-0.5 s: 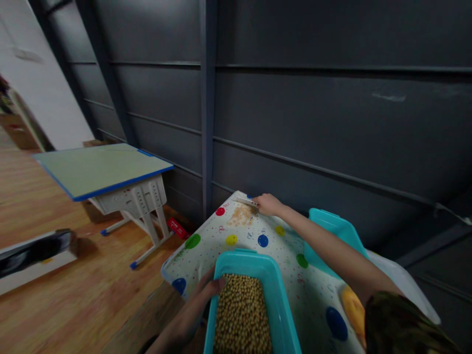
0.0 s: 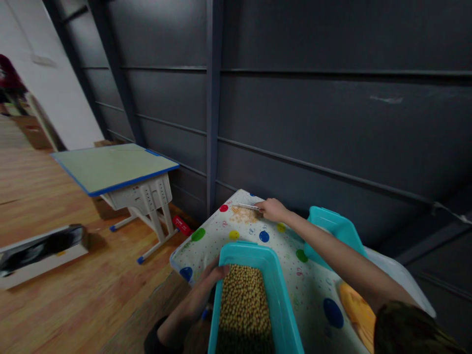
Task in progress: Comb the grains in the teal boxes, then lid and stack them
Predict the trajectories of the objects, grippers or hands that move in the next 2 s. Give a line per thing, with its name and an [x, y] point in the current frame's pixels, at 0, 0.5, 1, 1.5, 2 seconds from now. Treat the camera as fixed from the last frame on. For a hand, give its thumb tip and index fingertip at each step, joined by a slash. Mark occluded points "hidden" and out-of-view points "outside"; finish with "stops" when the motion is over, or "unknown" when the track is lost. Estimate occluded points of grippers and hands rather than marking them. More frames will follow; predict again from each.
small pale comb: [246, 206] [248, 196] [244, 203] [249, 198] [246, 204]
right hand: [263, 211]/[256, 212] [261, 201]/[252, 199] [256, 204]/[247, 205] [262, 201]/[251, 202] [258, 205]/[249, 205]

